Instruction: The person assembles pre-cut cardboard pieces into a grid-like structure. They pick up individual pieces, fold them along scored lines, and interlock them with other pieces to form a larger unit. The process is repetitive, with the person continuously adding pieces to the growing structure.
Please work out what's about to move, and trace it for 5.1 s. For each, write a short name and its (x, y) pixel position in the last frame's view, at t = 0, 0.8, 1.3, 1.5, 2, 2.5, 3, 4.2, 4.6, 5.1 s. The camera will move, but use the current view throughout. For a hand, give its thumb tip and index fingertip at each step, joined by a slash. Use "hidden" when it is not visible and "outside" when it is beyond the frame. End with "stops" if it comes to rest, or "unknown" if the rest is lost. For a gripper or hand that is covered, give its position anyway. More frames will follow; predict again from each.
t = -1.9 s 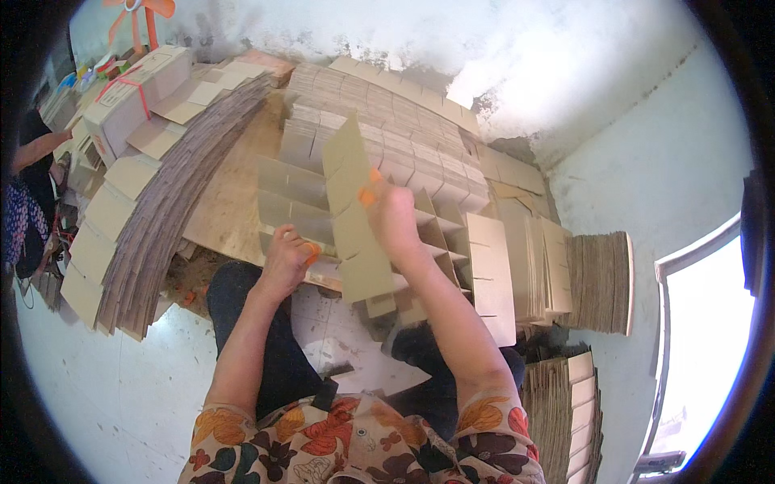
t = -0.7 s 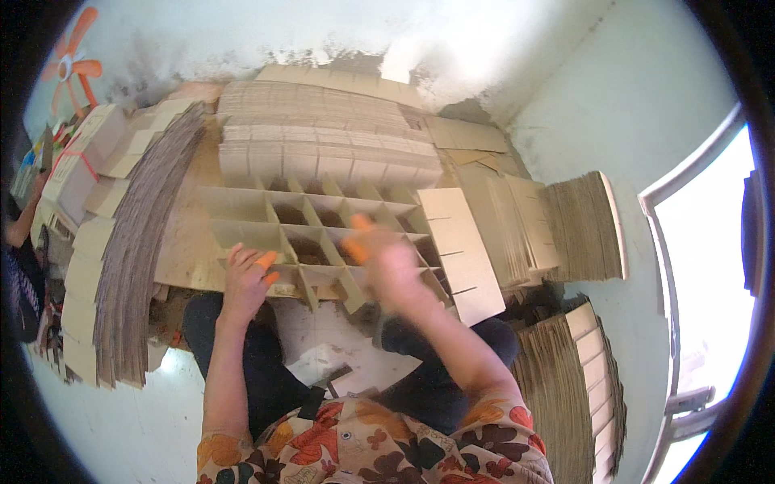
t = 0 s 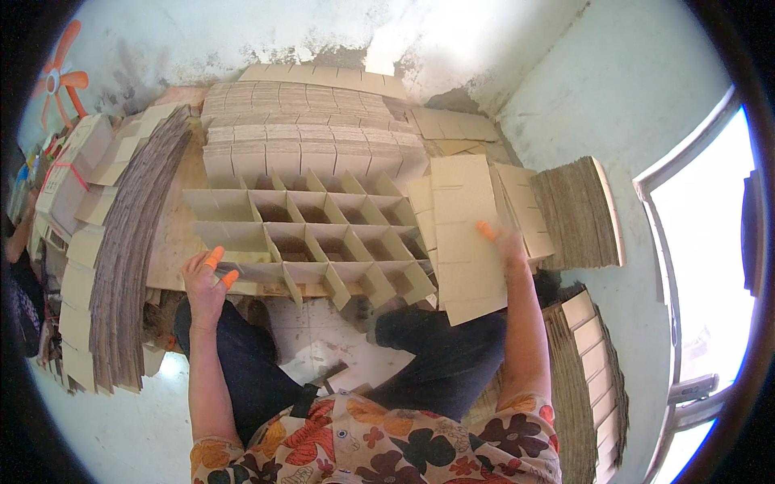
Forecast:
cardboard divider grid: (312, 238) (256, 243) (328, 229) (331, 227) (329, 226) (329, 226) (329, 225) (298, 243) (299, 237) (314, 253)
short slotted cardboard strip: (467, 238) (272, 213) (231, 219) (228, 218) (225, 217) (221, 218) (224, 219) (230, 238) hidden hidden
short slotted cardboard strip: (423, 224) (423, 224) (423, 224) (423, 224) (423, 224) (423, 224) (423, 224) (423, 224) (423, 224) (442, 233)
left hand: (232, 278)/(218, 250) (229, 271)/(226, 262) (229, 269)/(226, 262) (230, 268)/(227, 261) (230, 268)/(227, 261) (229, 269)/(228, 263) (230, 267)/(228, 261) (252, 288)/(242, 247) (268, 246)/(279, 209) (263, 247)/(264, 234)
right hand: (481, 225)/(486, 233) (294, 202)/(299, 162) (236, 201)/(238, 172) (233, 201)/(238, 171) (230, 203)/(232, 180) (230, 195)/(233, 189) (229, 193)/(229, 182) (302, 188)/(323, 177) (328, 226)/(342, 193) (458, 234)/(471, 229)

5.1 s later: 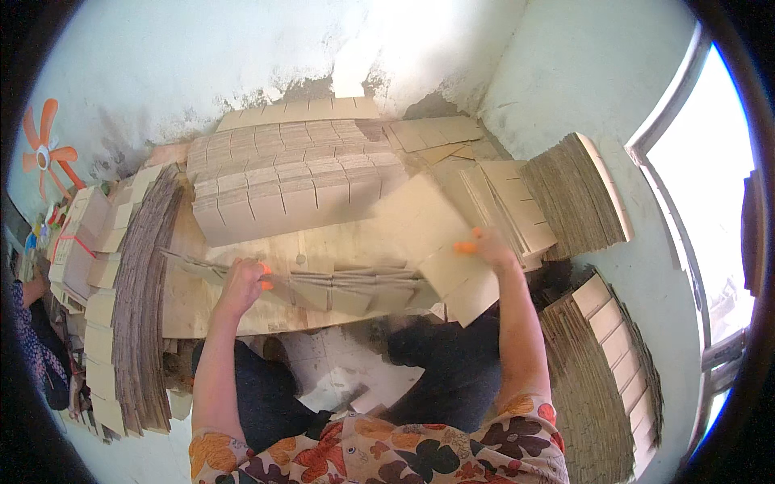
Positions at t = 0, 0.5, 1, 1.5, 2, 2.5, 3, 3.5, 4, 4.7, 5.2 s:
cardboard divider grid: (317, 286) (156, 153) (99, 267) (111, 242) stops
short slotted cardboard strip: (438, 248) (481, 229) (491, 211) (398, 223) (341, 218) (429, 167) (425, 157) (425, 157) (413, 156) (408, 177) (408, 166)
long slotted cardboard strip: hidden hidden hidden hidden (285, 203) (285, 203) (314, 208) (318, 201) (324, 220) (356, 246) (381, 230)
left hand: (267, 287)/(265, 275) (101, 302)/(88, 288) (109, 295)/(106, 286) (247, 265)/(241, 251) (323, 225)/(319, 221) (369, 194)/(366, 183) (364, 196)/(363, 193) (363, 193)/(364, 185) (362, 215)/(366, 214) (401, 245)/(395, 232) (354, 196)/(357, 186)
right hand: (456, 246)/(470, 238) (499, 220)/(510, 224) (511, 212)/(511, 219) (440, 207)/(437, 196) (378, 259)/(390, 217) (440, 210)/(461, 177) (437, 209)/(459, 177) (437, 209)/(460, 177) (429, 213)/(446, 180) (430, 241)/(430, 207) (431, 241)/(436, 200)

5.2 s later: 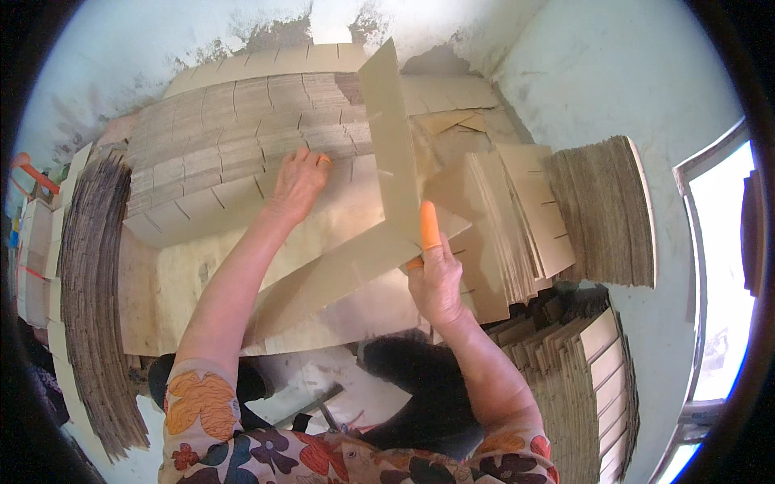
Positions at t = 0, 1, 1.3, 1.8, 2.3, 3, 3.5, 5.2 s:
short slotted cardboard strip: (391, 151) (385, 170) (387, 178) (390, 178) (387, 183) (387, 185) (388, 192) (402, 274)
long slotted cardboard strip: (339, 272) (334, 302) (321, 314) (328, 313) (328, 317) (327, 323) (327, 325) (305, 339)
long slotted cardboard strip: (254, 196) (284, 229) (313, 261) (323, 263) (322, 265) (321, 267) (320, 268) (278, 304)
long slotted cardboard strip: hidden (237, 199) (237, 199) (237, 199) (244, 203) (242, 205) (246, 215) (250, 300)
short slotted cardboard strip: hidden hidden hidden hidden hidden (472, 245) (472, 245) (472, 220)
left hand: (317, 180)/(320, 167) (363, 220)/(361, 212) (329, 190)/(313, 167) (315, 176)/(324, 166) (321, 173)/(322, 171) (326, 170)/(328, 165) (328, 165)/(332, 162) (268, 346)/(265, 330)
right hand: (416, 259)/(429, 208) (419, 273)/(419, 223) (418, 283)/(422, 238) (415, 288)/(423, 248) (415, 289)/(422, 248) (417, 290)/(422, 245) (420, 292)/(422, 242) (509, 260)/(519, 250)

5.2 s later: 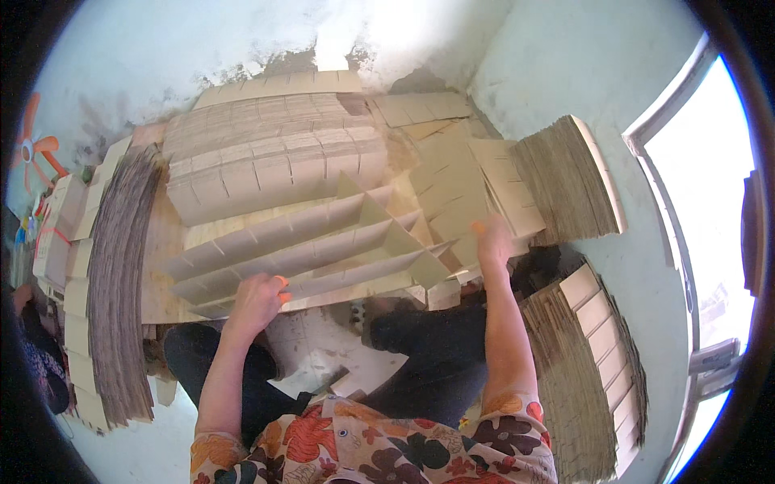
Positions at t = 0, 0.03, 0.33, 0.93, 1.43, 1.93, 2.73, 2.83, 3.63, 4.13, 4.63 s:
short slotted cardboard strip: (395, 230) (394, 230) hidden hidden hidden hidden hidden hidden (388, 223) (382, 213) (386, 219)
long slotted cardboard strip: (297, 258) (296, 258) (293, 259) (294, 260) (292, 259) (290, 260) (295, 260) (296, 259) (292, 255) (295, 255) (277, 256)
long slotted cardboard strip: (281, 232) (280, 233) (274, 236) (275, 235) (273, 236) (271, 237) (273, 235) (275, 234) (271, 228) (256, 230) (274, 223)
short slotted cardboard strip: (452, 200) (457, 193) (404, 192) (379, 213) (378, 211) (374, 211) (372, 219) (372, 218) (352, 227) (354, 230) (350, 225)
left hand: (286, 295)/(284, 280) (289, 295)/(287, 279) (308, 292)/(305, 278) (311, 287)/(308, 280) (311, 288)/(308, 281) (310, 287)/(308, 279) (309, 284)/(309, 278) (310, 284)/(310, 277) (312, 282)/(310, 270) (293, 212)/(295, 210) (331, 256)/(322, 247)
right hand: (485, 226)/(493, 218) (488, 224)/(496, 215) (452, 220)/(455, 184) (417, 238)/(414, 201) (416, 238)/(417, 200) (416, 235)/(411, 196) (403, 235)/(391, 191) (402, 235)/(390, 192) (395, 264)/(378, 221) (396, 267)/(369, 224) (392, 268)/(376, 223)

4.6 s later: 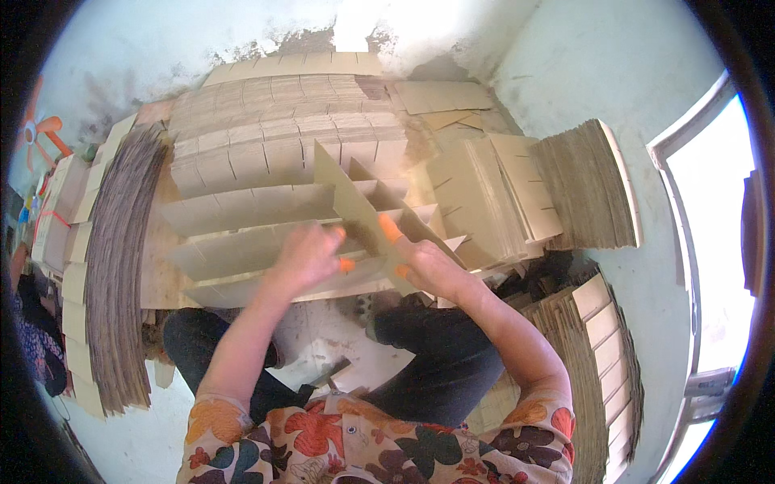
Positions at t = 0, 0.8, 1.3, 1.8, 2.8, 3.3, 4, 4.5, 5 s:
short slotted cardboard strip: (400, 212) (398, 216) (406, 223) (415, 235) (385, 206) (368, 189) (398, 224) (402, 225) (406, 228)
long slotted cardboard strip: (321, 286) (321, 286) (321, 286) (305, 291) (308, 289) (308, 293) (308, 289) (314, 287) (318, 290)
long slotted cardboard strip: (281, 246) (275, 250) (268, 261) (301, 249) (279, 254) (278, 254) (277, 254) (283, 254) (293, 254)
long slotted cardboard strip: (281, 206) (281, 206) (281, 206) (290, 217) (254, 225) (252, 225) (253, 225) (266, 226) (277, 224)
short slotted cardboard strip: (361, 218) (358, 228) (368, 239) (355, 218) hidden hidden (355, 220) (361, 232) (366, 233)
short slotted cardboard strip: hidden (461, 204) (461, 204) (464, 197) (314, 225) (314, 234) (306, 244) (315, 244) (320, 246)
left hand: (338, 248)/(329, 239) (333, 229)/(331, 220) (347, 242)/(339, 205) (415, 243)/(407, 208) (304, 288)/(302, 280) (302, 286)/(303, 282) (300, 284)/(303, 279) (301, 285)/(300, 273) (290, 291)/(281, 269)
right hand: (403, 265)/(388, 216) (403, 273)/(387, 238) (474, 214)/(491, 194) (479, 225)/(495, 211) (378, 247)/(382, 211) (368, 245)/(367, 209) (352, 265)/(337, 235) (358, 279)/(354, 260) (485, 228)/(497, 214)

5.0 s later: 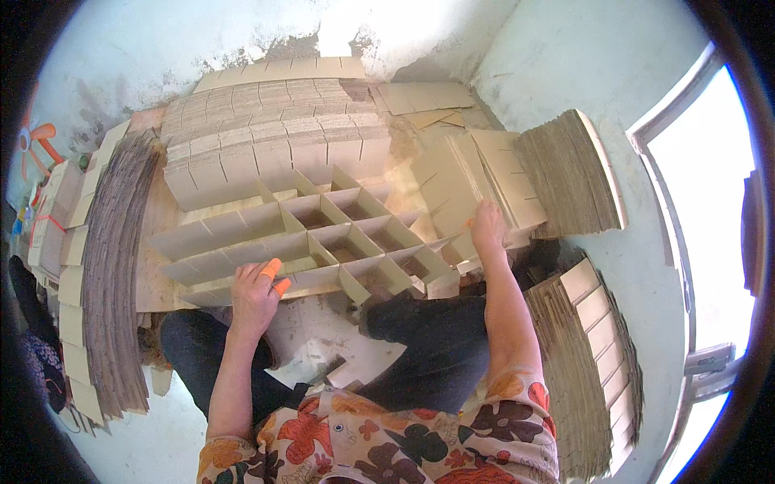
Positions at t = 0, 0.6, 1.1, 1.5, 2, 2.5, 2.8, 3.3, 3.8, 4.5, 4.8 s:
short slotted cardboard strip: (391, 220) (381, 214) (373, 209) (373, 209) (380, 214) (388, 217) (355, 188) (389, 220) (384, 221) (373, 213) (373, 213)
long slotted cardboard strip: (310, 282) (294, 283) (287, 286) (287, 286) (286, 285) (287, 284) (306, 280) (306, 282) (292, 285) (259, 292) (259, 292)
long slotted cardboard strip: (285, 250) (264, 253) (256, 255) (255, 256) (249, 257) (261, 253) (283, 248) (286, 246) (264, 254) (230, 262) (227, 261)
long slotted cardboard strip: (269, 220) (245, 225) (237, 227) (236, 228) (230, 230) (241, 226) (265, 219) (266, 219) (250, 225) (203, 237) (198, 237)
short slotted cardboard strip: (354, 227) (332, 210) (314, 195) (335, 213) (347, 224) (355, 227) (351, 225) (351, 228) (350, 232) (345, 220) (344, 220)
short slotted cardboard strip: (310, 240) (296, 225) (297, 224) (299, 223) (301, 223) (315, 234) (310, 235) (309, 238) (310, 239) (308, 226) (308, 225)
short slotted cardboard strip: (443, 194) (307, 193) (265, 226) (264, 226) (255, 241) (262, 246) (265, 246) (263, 248) (263, 250) (253, 222) (247, 225)
short slotted cardboard strip: hidden hidden (442, 202) (442, 202) (442, 202) (442, 202) (442, 202) (442, 187) (456, 138) (228, 235) (233, 247)
left hand: (283, 286)/(274, 264) (269, 289)/(266, 279) (272, 287)/(271, 280) (268, 290)/(271, 278) (270, 286)/(273, 277) (271, 282)/(270, 277) (268, 291)/(263, 273) (251, 292)/(240, 267) (229, 297)/(216, 274) (229, 294)/(226, 287) (229, 291)/(226, 284)
right hand: (469, 220)/(479, 206) (364, 235)/(374, 186) (307, 253)/(304, 213) (309, 252)/(298, 216) (296, 266)/(290, 247) (304, 283)/(289, 257) (375, 220)/(375, 211) (470, 217)/(485, 210) (468, 184)/(482, 173) (262, 276)/(253, 236) (257, 275)/(252, 261)

